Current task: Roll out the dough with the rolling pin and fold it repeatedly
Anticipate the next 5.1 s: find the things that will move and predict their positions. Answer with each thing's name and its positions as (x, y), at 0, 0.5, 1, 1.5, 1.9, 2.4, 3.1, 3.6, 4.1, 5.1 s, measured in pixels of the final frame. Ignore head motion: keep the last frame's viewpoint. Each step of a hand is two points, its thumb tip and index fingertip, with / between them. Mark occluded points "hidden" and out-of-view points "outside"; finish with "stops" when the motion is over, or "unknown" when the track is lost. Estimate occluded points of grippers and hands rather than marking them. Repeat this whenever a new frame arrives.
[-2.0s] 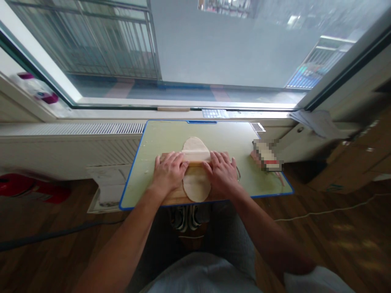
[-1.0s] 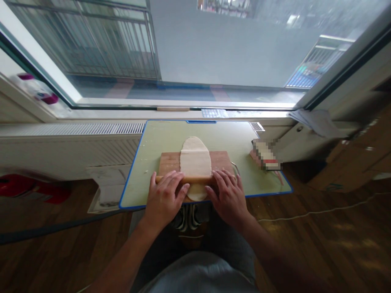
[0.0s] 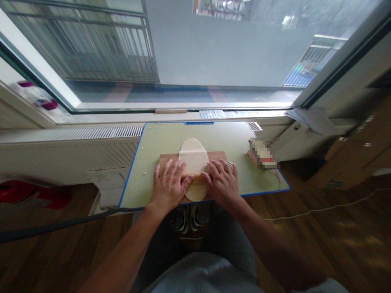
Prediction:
wooden rolling pin: (194, 178) (194, 169) (193, 158) (193, 160) (194, 170) (194, 181) (194, 181) (194, 168) (193, 158) (195, 170)
left hand: (190, 177)/(187, 163) (192, 167)/(185, 155) (185, 143)/(182, 143) (186, 148)/(182, 144) (187, 169)/(186, 159) (187, 189)/(186, 177) (190, 186)/(190, 171) (189, 160)/(186, 153) (185, 141)/(182, 142) (189, 165)/(187, 158)
right hand: (204, 173)/(207, 164) (202, 158)/(207, 153) (201, 141)/(206, 141) (202, 148)/(206, 143) (207, 168)/(210, 158) (208, 192)/(213, 174) (204, 186)/(210, 169) (201, 158)/(206, 150) (198, 141)/(204, 139) (202, 162)/(207, 153)

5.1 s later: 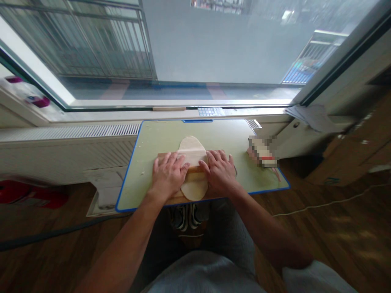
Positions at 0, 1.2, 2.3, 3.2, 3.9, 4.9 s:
wooden rolling pin: (194, 168) (193, 177) (190, 153) (189, 144) (189, 141) (187, 145)
pale dough: (193, 166) (193, 167) (192, 169) (193, 171) (194, 174) (192, 168)
left hand: (188, 164)/(186, 157) (187, 179)/(185, 165) (182, 141)/(179, 142) (181, 128)/(179, 132) (181, 122)/(178, 125) (177, 140)/(175, 137)
right hand: (201, 161)/(206, 152) (199, 180)/(205, 164) (194, 140)/(198, 141) (196, 130)/(199, 132) (195, 124)/(200, 126) (195, 140)/(197, 138)

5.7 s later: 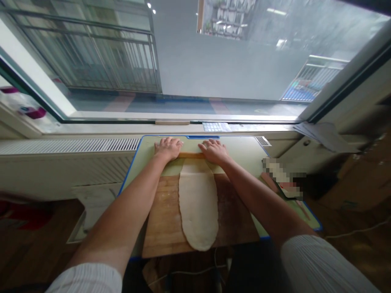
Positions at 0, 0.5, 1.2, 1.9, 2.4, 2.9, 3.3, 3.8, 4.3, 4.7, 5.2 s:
wooden rolling pin: (191, 155) (190, 163) (197, 155) (212, 148) (215, 152) stops
pale dough: (198, 200) (198, 195) (196, 199) (194, 201) (199, 197) (200, 197) (202, 197) (208, 199) (238, 201) (196, 192) (202, 202)
left hand: (182, 142)/(180, 141) (181, 157)/(179, 153) (182, 156)/(181, 146) (196, 160)/(196, 153) (207, 154)/(200, 153) (211, 155)/(205, 151) (208, 167)/(199, 164) (202, 211)/(198, 200) (205, 227)/(205, 211) (156, 208)/(169, 197) (164, 221)/(173, 214)
right hand: (199, 144)/(201, 144) (199, 161)/(202, 155) (211, 159)/(211, 156) (223, 155)/(223, 153) (220, 152)/(221, 147) (206, 161)/(214, 166) (208, 165)/(205, 164) (220, 161)/(218, 164) (284, 136)/(272, 142) (238, 179)/(233, 177) (251, 191)/(241, 186)

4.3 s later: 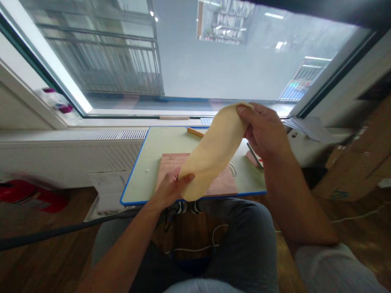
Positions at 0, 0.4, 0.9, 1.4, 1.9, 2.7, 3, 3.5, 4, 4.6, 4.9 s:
pale dough: (215, 151) (192, 160) (197, 170) (199, 172) (194, 177) (186, 170) (186, 167) (186, 168) stops
left hand: (196, 173)/(198, 172) (162, 171)/(172, 165) (168, 180)/(175, 178) (163, 169)/(167, 165) (172, 155)/(176, 151) (173, 143)/(174, 139) (186, 176)/(186, 173) (185, 195)/(188, 191) (185, 198)/(188, 195) (185, 192)/(186, 191) (185, 193)/(185, 195)
right hand: (234, 105)/(233, 112) (223, 151)/(220, 152) (234, 162)/(228, 161) (232, 172)/(231, 172) (213, 213)/(206, 207) (195, 197)/(193, 200) (196, 185)/(193, 183) (194, 185)/(193, 186) (196, 195)/(189, 187) (199, 192)/(195, 188) (197, 190)/(195, 191)

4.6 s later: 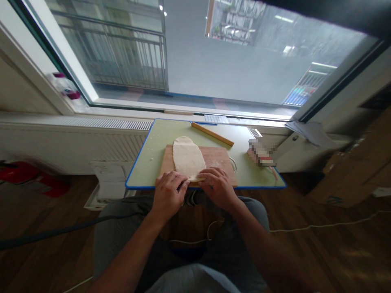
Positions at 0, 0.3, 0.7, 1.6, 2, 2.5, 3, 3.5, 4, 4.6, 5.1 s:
left hand: (187, 180)/(188, 180) (187, 181)/(186, 183) (184, 176)/(182, 179) (185, 173)/(186, 172) (183, 176)/(186, 177) (189, 181)/(192, 174) (186, 176)/(187, 173) (185, 176)/(187, 176) (186, 180)/(188, 175) (185, 175)/(186, 175) (188, 180)/(190, 173)
right hand: (200, 181)/(196, 178) (198, 179)/(197, 181) (198, 174)/(201, 177) (198, 177)/(195, 173) (197, 176)/(198, 178) (199, 178)/(193, 174) (196, 180)/(194, 173) (196, 174)/(201, 178) (197, 179)/(195, 174) (199, 174)/(199, 176) (198, 176)/(195, 172)

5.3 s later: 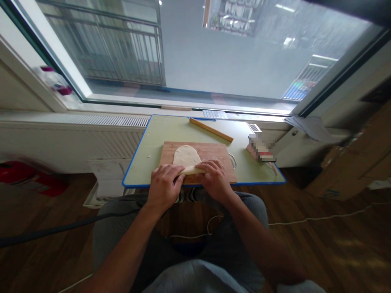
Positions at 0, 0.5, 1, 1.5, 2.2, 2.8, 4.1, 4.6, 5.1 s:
wooden rolling pin: (211, 129) (211, 129) (211, 129) (211, 129) (211, 129) (211, 129) (211, 129) (211, 129) (202, 126)
pale dough: (188, 161) (188, 166) (189, 168) (188, 169) (188, 166) (189, 165) (195, 159) stops
left hand: (183, 175)/(186, 169) (181, 172)/(183, 171) (185, 178)/(187, 170) (181, 171)/(181, 171) (180, 174)/(181, 166) (181, 169)/(184, 160) (199, 169)/(195, 160) (185, 164)/(186, 163) (180, 130)/(179, 126)
right hand: (198, 174)/(194, 169) (198, 169)/(197, 170) (195, 177)/(193, 171) (197, 168)/(198, 171) (197, 172)/(193, 164) (193, 165)/(190, 154) (194, 150)/(190, 144) (208, 134)/(210, 129) (209, 135)/(210, 133)

